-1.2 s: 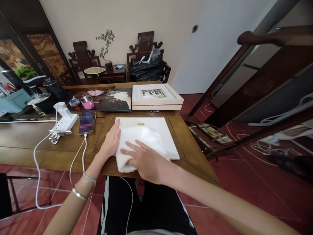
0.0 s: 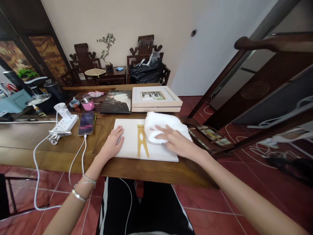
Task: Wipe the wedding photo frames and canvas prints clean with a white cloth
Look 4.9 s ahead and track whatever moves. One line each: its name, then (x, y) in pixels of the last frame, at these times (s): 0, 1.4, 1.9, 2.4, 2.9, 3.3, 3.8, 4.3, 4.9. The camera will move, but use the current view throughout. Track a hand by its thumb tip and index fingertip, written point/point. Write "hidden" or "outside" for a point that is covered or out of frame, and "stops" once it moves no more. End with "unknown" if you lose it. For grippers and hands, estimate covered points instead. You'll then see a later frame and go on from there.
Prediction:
white cloth: (166, 129) (166, 139) (168, 143) (159, 129) (157, 155) (151, 124) (153, 157) (144, 126) (143, 129)
right hand: (171, 144)/(153, 141) (178, 155)/(158, 155) (181, 162)/(160, 163) (160, 139)/(143, 135) (160, 174)/(139, 171) (146, 135)/(132, 130) (153, 178)/(136, 176) (142, 139)/(131, 136) (143, 143)/(129, 140)

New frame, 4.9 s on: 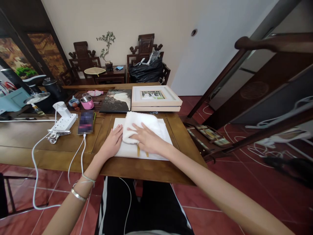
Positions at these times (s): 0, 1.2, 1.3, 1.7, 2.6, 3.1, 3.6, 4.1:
white cloth: (143, 129) (135, 137) (135, 143) (147, 135) (170, 126) (168, 131) (167, 135) (165, 135)
left hand: (122, 136)/(126, 129) (115, 128)/(118, 120) (116, 129)/(117, 120) (123, 137)/(127, 131) stops
right hand: (143, 143)/(128, 140) (127, 151)/(117, 149) (131, 159)/(120, 158) (135, 140)/(130, 138) (163, 130)/(155, 129) (177, 146)/(157, 145) (179, 149)/(159, 151) (174, 150)/(155, 148)

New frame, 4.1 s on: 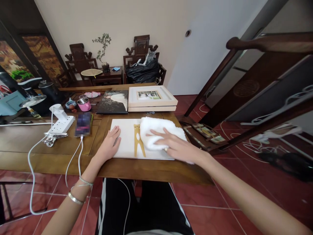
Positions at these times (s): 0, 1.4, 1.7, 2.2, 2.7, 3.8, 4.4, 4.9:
white cloth: (162, 134) (150, 147) (146, 134) (146, 143) (141, 127) (132, 131) (137, 125) (136, 122)
left hand: (121, 138)/(123, 130) (121, 138)/(122, 130) (121, 138)/(123, 130) (120, 138)/(123, 130) (120, 137)/(123, 129) (112, 131)/(114, 120) (121, 138)/(126, 136) (121, 139)/(124, 133)
right hand: (171, 149)/(152, 148) (152, 168)/(132, 164) (147, 152)/(131, 148) (145, 163)/(129, 160) (137, 141)/(126, 136) (124, 147)/(116, 143) (127, 132)/(122, 132) (118, 121)/(119, 118)

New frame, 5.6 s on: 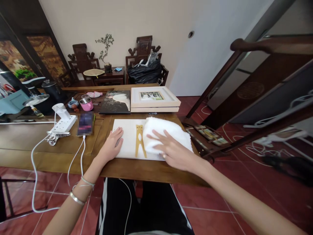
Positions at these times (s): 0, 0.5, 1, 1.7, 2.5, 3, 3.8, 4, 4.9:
white cloth: (166, 138) (161, 125) (169, 146) (156, 127) (148, 125) (149, 144) (149, 155) (147, 137) (145, 132)
right hand: (165, 153)/(152, 151) (164, 135)/(152, 138) (176, 163)/(164, 168) (153, 140)/(141, 137) (142, 137)/(132, 134) (149, 162)/(133, 159) (145, 178)/(133, 172) (142, 151)/(131, 146) (139, 146)/(129, 142)

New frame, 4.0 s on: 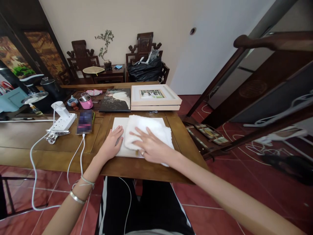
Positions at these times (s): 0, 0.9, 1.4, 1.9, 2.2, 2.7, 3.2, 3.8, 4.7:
white cloth: (148, 135) (146, 131) (134, 147) (138, 123) (129, 119) (169, 125) (163, 126) (171, 152) (167, 144)
left hand: (123, 138)/(126, 130) (123, 137)/(126, 130) (111, 127)/(114, 120) (123, 136)/(127, 131) stops
right hand: (142, 150)/(131, 145) (139, 145)/(129, 140) (132, 168)/(121, 166) (129, 129)/(123, 128) (119, 120)/(115, 122) (164, 129)/(155, 128) (165, 136)/(154, 136) (180, 169)/(167, 170) (170, 162)/(159, 160)

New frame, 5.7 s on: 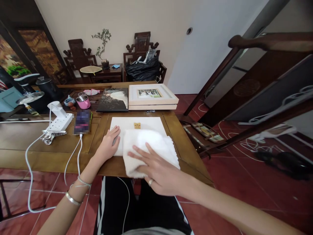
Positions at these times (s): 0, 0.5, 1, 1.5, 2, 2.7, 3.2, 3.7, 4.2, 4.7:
white cloth: (150, 153) (147, 120) (147, 154) (140, 121) (142, 145) (131, 142) (141, 127) (134, 119) (165, 137) (158, 118)
left hand: (120, 137)/(124, 130) (120, 137)/(123, 130) (119, 137)/(123, 130) (119, 137)/(124, 130) (118, 137)/(124, 131) (106, 128)/(111, 121) (121, 135)/(125, 131) (120, 137)/(123, 131) stops
right hand: (149, 175)/(134, 173) (138, 130)/(130, 128) (144, 177)/(131, 173) (131, 135)/(124, 131) (140, 165)/(127, 161) (125, 164)/(115, 160) (134, 136)/(125, 134) (127, 119)/(120, 120) (165, 147)/(154, 146) (156, 122)/(147, 123)

